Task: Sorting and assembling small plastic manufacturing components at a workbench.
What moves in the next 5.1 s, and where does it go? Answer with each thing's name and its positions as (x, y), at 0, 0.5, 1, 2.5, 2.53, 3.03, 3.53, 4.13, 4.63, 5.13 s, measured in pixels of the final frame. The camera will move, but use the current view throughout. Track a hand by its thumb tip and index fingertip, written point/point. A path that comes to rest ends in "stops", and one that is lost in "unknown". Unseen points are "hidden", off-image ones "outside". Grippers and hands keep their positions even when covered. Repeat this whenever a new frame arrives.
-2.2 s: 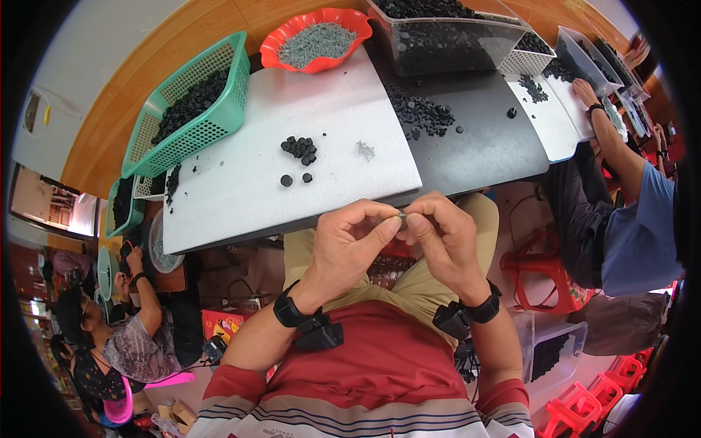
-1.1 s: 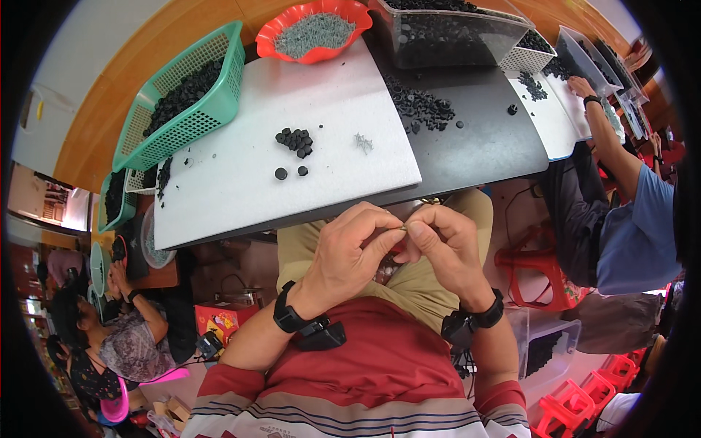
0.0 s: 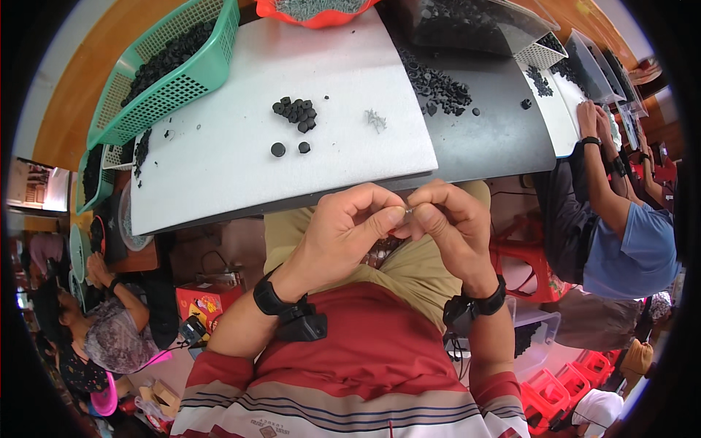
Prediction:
small grey plastic stem piece: (407, 211) (405, 213) (408, 219) (409, 215) (408, 215) hidden hidden hidden (419, 239) (430, 257)
left hand: (401, 213)/(406, 214) (396, 217)/(394, 212) (398, 223)/(394, 220) (402, 221)/(402, 216) (402, 221)/(401, 216) (405, 230)/(407, 220) (406, 240)/(410, 227) (414, 239)/(417, 233) (411, 239)/(413, 233) (422, 262)/(421, 261)
right hand: (418, 209)/(410, 207) (415, 213)/(412, 204) (417, 218)/(419, 201) (417, 222)/(412, 207) (418, 222)/(414, 206) (418, 224)/(410, 216) (422, 233)/(425, 219) (420, 243)/(428, 228) (420, 250)/(426, 240) (436, 260)/(432, 257)

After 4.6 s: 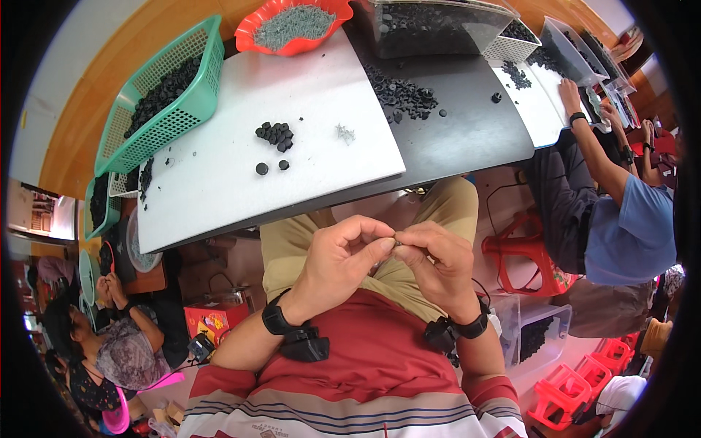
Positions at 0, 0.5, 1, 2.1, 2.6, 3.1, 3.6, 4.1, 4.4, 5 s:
small grey plastic stem piece: (394, 238) (406, 254) (418, 253) (407, 236) (409, 241) (411, 245) (409, 241) (412, 245) (411, 241) (407, 236)
left hand: (386, 238)/(389, 232) (398, 259)/(399, 259) (410, 261)/(406, 254) (399, 248)/(397, 248) (400, 249)/(395, 243) (401, 252)/(402, 251) (402, 248)/(405, 245) (405, 248)/(407, 247) (403, 246)/(405, 245) (401, 241)/(404, 239)
right hand: (397, 248)/(400, 237) (413, 256)/(408, 253) (425, 261)/(416, 258) (413, 240)/(407, 243) (426, 240)/(411, 258) (422, 248)/(410, 258) (415, 250)/(409, 248) (416, 251)/(422, 244) (419, 247)/(413, 256) (414, 238)/(407, 237)

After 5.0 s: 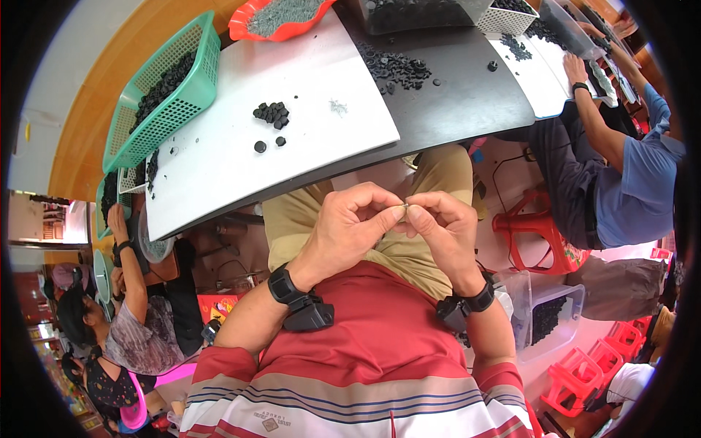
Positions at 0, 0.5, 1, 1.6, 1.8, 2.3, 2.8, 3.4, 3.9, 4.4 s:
small black round plastic cap: (280, 141) (280, 141) (280, 141) (280, 141) (280, 141) (280, 141) (280, 141) (280, 141) (294, 149) (310, 159)
thin grey plastic pin: hidden hidden hidden hidden (405, 204) (388, 152) (366, 118) (370, 109) stops
small grey plastic stem piece: (405, 205) (408, 209) (405, 211) (405, 210) (403, 209) (351, 160) (354, 164) (358, 183) (371, 186) (370, 172)
left hand: (399, 210)/(402, 208) (399, 216)/(402, 214) (402, 217)/(404, 213) (397, 213)/(402, 210) (395, 211)/(400, 208) (345, 168)/(342, 161) (347, 173)/(344, 165) (352, 191)/(347, 182) (283, 152)/(285, 137) (306, 168)/(308, 152)
right hand: (412, 207)/(406, 207) (412, 206)/(415, 209) (412, 208)/(408, 221) (415, 210)/(410, 218) (416, 208)/(409, 221) (398, 159)/(399, 149) (385, 134)/(380, 124) (366, 188)/(361, 179) (379, 190)/(376, 184) (376, 179)/(376, 170)

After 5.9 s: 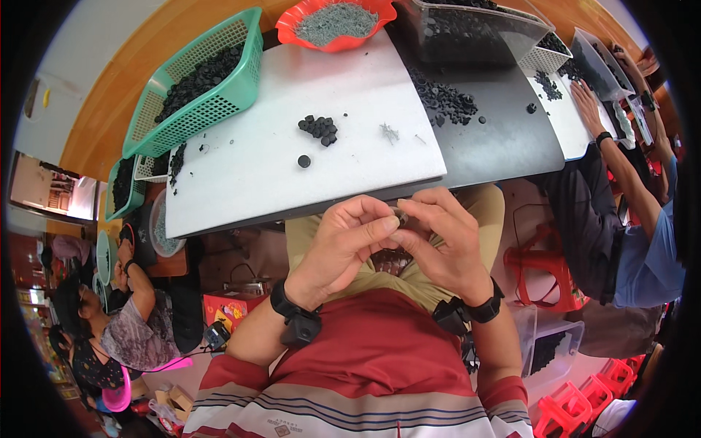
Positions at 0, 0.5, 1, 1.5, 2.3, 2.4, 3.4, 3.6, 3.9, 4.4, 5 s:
small black round plastic cap: (399, 216) (404, 217) (405, 217) (405, 215) (410, 213) (409, 213) (436, 216) (437, 218) (432, 217) (399, 205) (386, 202)
larger black round plastic cap: (305, 161) (305, 161) (305, 161) (305, 161) (305, 161) (305, 161) (305, 162) (306, 164) (317, 170) (351, 191) (375, 199)
small grey plastic stem piece: (401, 216) hidden hidden hidden hidden hidden (425, 210) (426, 213) (422, 212) (389, 200) hidden
left hand: (387, 220)/(391, 213) (391, 217)/(397, 205) (395, 220)/(406, 200) (393, 219)/(403, 198) (395, 215)/(403, 204) (394, 215)/(402, 203) (300, 171)/(303, 152) (301, 170)/(306, 156) (310, 179)/(315, 166) (330, 190)/(342, 180) (353, 194)/(363, 191)
right hand: (398, 234)/(403, 205) (401, 230)/(406, 203) (407, 228)/(411, 202) (406, 228)/(411, 201) (409, 227)/(414, 205) (408, 227)/(414, 205) (428, 223)/(432, 201) (428, 226)/(433, 204) (424, 223)/(428, 204) (393, 213)/(399, 191) (385, 210)/(389, 189)

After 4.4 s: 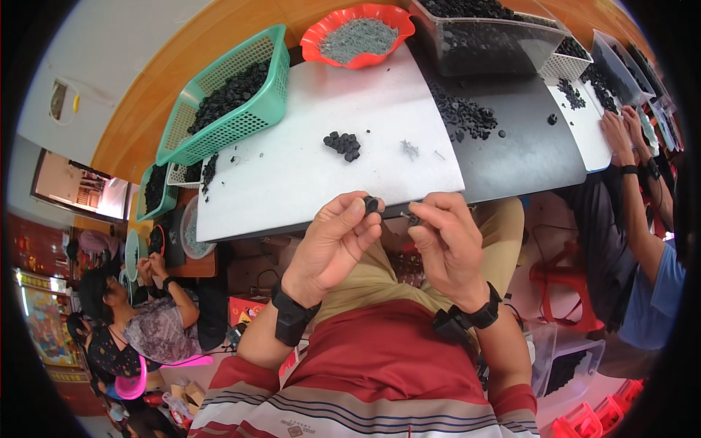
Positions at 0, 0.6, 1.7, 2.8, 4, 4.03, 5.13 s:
larger black round plastic cap: (371, 205) (393, 213) (402, 217) (407, 221) (413, 227) (413, 227) (424, 240)
left hand: (351, 203)/(363, 195) (373, 209)/(383, 206) (381, 211)/(393, 212) (385, 214)/(398, 218) (394, 227)/(407, 220) (395, 227)/(407, 220) (411, 242)/(419, 235)
right hand: (408, 228)/(414, 207) (402, 224)/(406, 204) (410, 224)/(415, 211) (412, 229)/(420, 216) (417, 237)/(422, 223) (417, 236)/(422, 223) (422, 246)/(430, 234)

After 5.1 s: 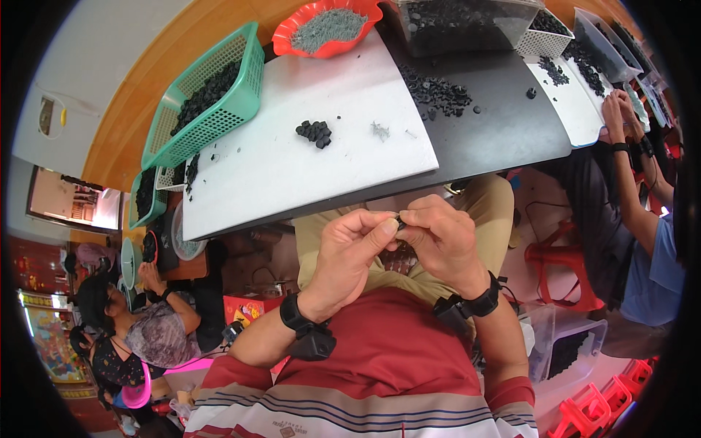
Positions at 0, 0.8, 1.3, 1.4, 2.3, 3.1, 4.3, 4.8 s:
thin grey plastic pin: (411, 134) (411, 134) (411, 134) (411, 134) (411, 134) (411, 134) (377, 168) (343, 190)
black round plastic cap: hidden hidden hidden hidden hidden (311, 150) (325, 169) (337, 190)
left hand: (386, 225)/(395, 217) (380, 245)/(376, 228) (182, 111)/(175, 106) (191, 116)/(181, 109) (307, 143)/(310, 132) (311, 157)/(311, 144) (322, 181)/(322, 165) (335, 199)/(336, 179)
right hand: (398, 228)/(404, 214) (386, 247)/(382, 231) (386, 241)/(383, 222) (387, 240)/(383, 224) (385, 235)/(381, 223) (426, 169)/(423, 153) (382, 172)/(377, 162) (346, 201)/(341, 188)

